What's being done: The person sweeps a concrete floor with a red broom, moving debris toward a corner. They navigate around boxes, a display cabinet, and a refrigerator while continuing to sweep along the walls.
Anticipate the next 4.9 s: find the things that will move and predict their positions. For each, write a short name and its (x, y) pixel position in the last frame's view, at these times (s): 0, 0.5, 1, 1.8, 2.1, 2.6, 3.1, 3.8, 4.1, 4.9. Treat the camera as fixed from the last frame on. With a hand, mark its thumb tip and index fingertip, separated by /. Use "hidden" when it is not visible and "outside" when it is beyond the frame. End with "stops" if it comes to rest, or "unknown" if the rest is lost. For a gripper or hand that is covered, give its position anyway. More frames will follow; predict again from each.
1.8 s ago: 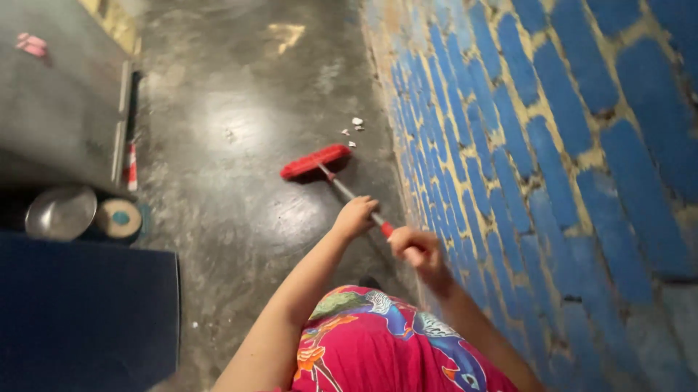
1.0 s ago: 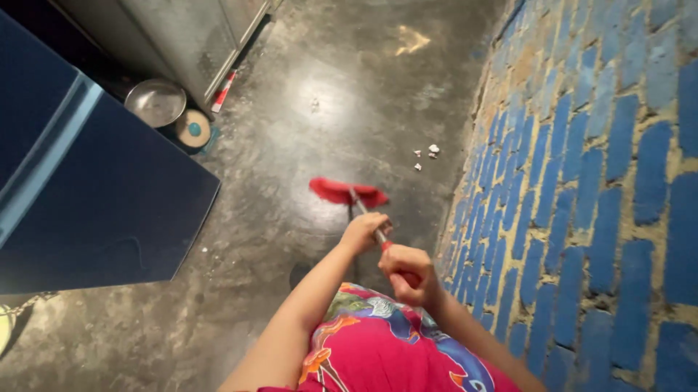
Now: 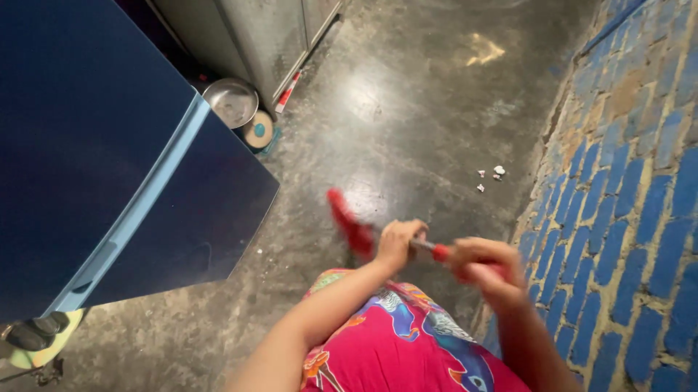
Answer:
red broom with metal handle: (380, 232) (396, 201) (389, 198) (395, 187) (436, 152) (360, 166) (411, 134) (410, 149) (415, 138) (392, 96)
left hand: (421, 241)/(425, 232) (446, 225)/(445, 205) (417, 202)/(420, 193) (421, 203)/(424, 191) (452, 177)/(455, 170) (393, 194)/(402, 174) (438, 171)/(442, 163) (432, 184)/(440, 171) (448, 182)/(456, 156) (420, 133)/(426, 120)
right hand: (461, 272)/(460, 279) (619, 232)/(578, 220) (513, 168)/(502, 187) (549, 163)/(535, 183) (509, 174)/(507, 192) (515, 151)/(493, 171) (483, 140)/(475, 165) (511, 129)/(503, 153) (596, 119)/(576, 143) (559, 36)/(543, 62)

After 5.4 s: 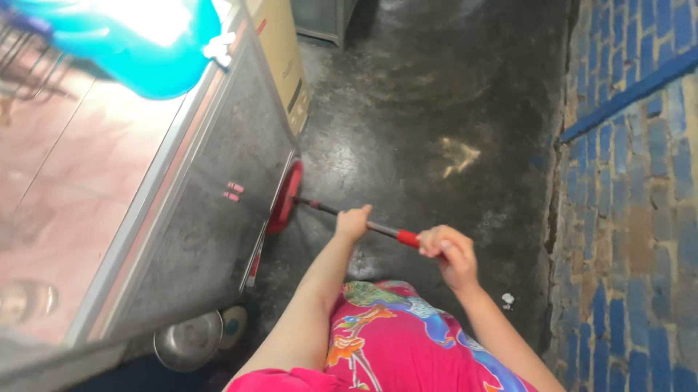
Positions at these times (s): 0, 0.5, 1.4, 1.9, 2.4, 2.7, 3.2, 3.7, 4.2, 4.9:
red broom with metal handle: (334, 211) (417, 191) (430, 232) (446, 241) (458, 313) (494, 298) (476, 326) (518, 337) (544, 362) (556, 227)
left hand: (373, 224)/(372, 211) (450, 233)/(456, 222) (441, 295)/(449, 291) (429, 296)/(437, 296) outside (463, 353)/(464, 354) outside (491, 376)/(495, 377) outside (521, 269)/(524, 270)
right hand: (443, 244)/(435, 259) (527, 250)/(507, 268) outside/(535, 385) (476, 327)/(456, 339) outside outside outside outside outside (629, 315)/(595, 301)

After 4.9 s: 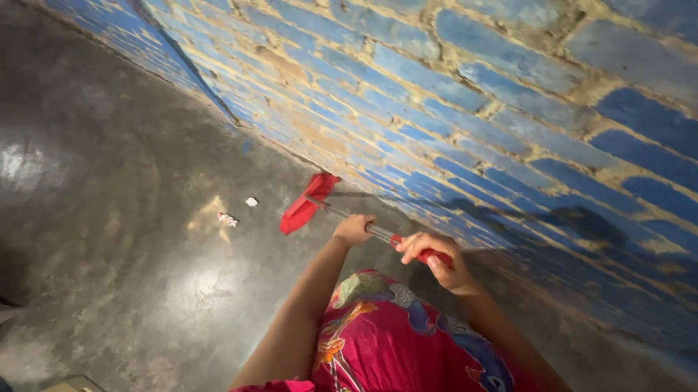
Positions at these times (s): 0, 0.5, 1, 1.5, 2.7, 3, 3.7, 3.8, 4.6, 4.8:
red broom with metal handle: (340, 215) (348, 201) (404, 237) (352, 203) (427, 272) (392, 268) (417, 286) (414, 315) (325, 251) (332, 261)
larger white paper scrap: (252, 201) (274, 185) (224, 166) stops
small white paper scrap: (232, 222) (232, 222) (232, 222) (278, 204) (235, 176) stops
left hand: (374, 230)/(376, 224) (379, 214)/(375, 211) (440, 234)/(436, 229) (391, 208)/(384, 198) (441, 201)/(420, 187) (398, 215)/(383, 205) (433, 218)/(421, 219) (425, 231)/(409, 232) (347, 237)/(338, 234) (366, 227)/(355, 224)
right hand: (431, 258)/(413, 260) (461, 220)/(447, 234) (567, 233)/(548, 247) (471, 209)/(468, 226) (579, 72)/(533, 92) (463, 165)/(462, 179) (613, 116)/(548, 138) (491, 125)/(468, 148) (425, 313)/(415, 295) (456, 286)/(446, 265)

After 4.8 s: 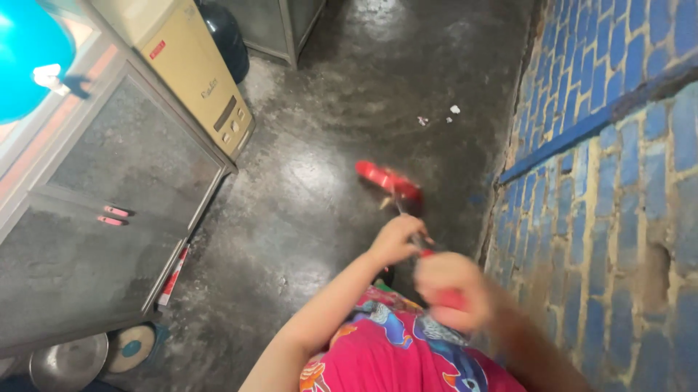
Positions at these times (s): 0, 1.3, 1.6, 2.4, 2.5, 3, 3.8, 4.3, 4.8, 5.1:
red broom with metal handle: (400, 211) (369, 234) (334, 246) (348, 134) (318, 141) (314, 120) (295, 111) (221, 42) (168, 57) (166, 30)
left hand: (423, 248)/(425, 236) (430, 254)/(431, 230) (379, 251)/(383, 222) (397, 178)/(406, 145) (374, 176)/(382, 148) (356, 154)/(359, 135) (342, 141)/(345, 126) (275, 67)/(277, 61) (195, 83)/(189, 72) (199, 61)/(200, 59)
right hand: (430, 316)/(441, 310) (622, 281)/(569, 283) (445, 219)/(439, 238) (451, 167)/(435, 180) (452, 122)/(429, 141) (354, 108)/(361, 124) (350, 59)/(358, 81) outside outside/(143, 6) outside

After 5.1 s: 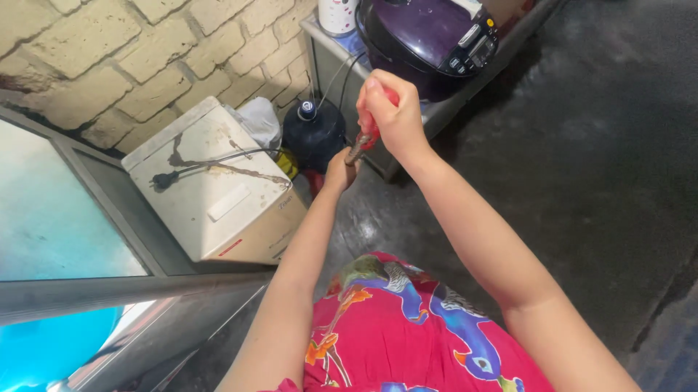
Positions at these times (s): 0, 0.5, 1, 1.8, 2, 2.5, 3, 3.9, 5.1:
red broom with metal handle: (353, 155) (339, 136) (376, 140) (392, 153) (382, 164) (426, 189) (440, 255) (379, 279) (431, 356)
left hand: (358, 160)/(359, 157) (345, 148)/(343, 135) (377, 153)/(385, 138) (388, 168)/(391, 159) (385, 170)/(381, 170) (415, 201)/(427, 188) (440, 267)/(447, 255) (406, 296)/(408, 284) (428, 361)/(415, 343)
right hand: (364, 83)/(361, 115) (352, 34)/(351, 58) (393, 37)/(392, 67) (466, 57)/(454, 86) (441, 98)/(434, 122) (556, 158)/(512, 165) (475, 232)/(464, 255) (479, 352)/(459, 366) outside

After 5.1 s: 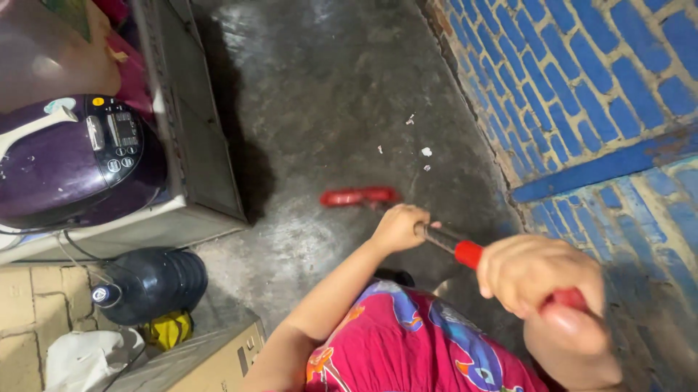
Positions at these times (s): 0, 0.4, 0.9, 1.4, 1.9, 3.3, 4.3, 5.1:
red broom with metal handle: (420, 229) (374, 175) (434, 258) (450, 196) (525, 269) (468, 125) (497, 108) (541, 117)
left hand: (438, 225)/(419, 227) (390, 197)/(390, 188) (481, 297)/(491, 283) (455, 233)/(453, 225) (533, 314)/(526, 308) (490, 179)/(491, 173) (503, 151)/(504, 144) (540, 152)/(539, 140)
right hand: (528, 309)/(518, 313) (398, 263)/(406, 266) (581, 345)/(604, 354) (504, 294)/(491, 300) outside (582, 213)/(569, 207) (600, 143)/(581, 154) (647, 163)/(631, 173)

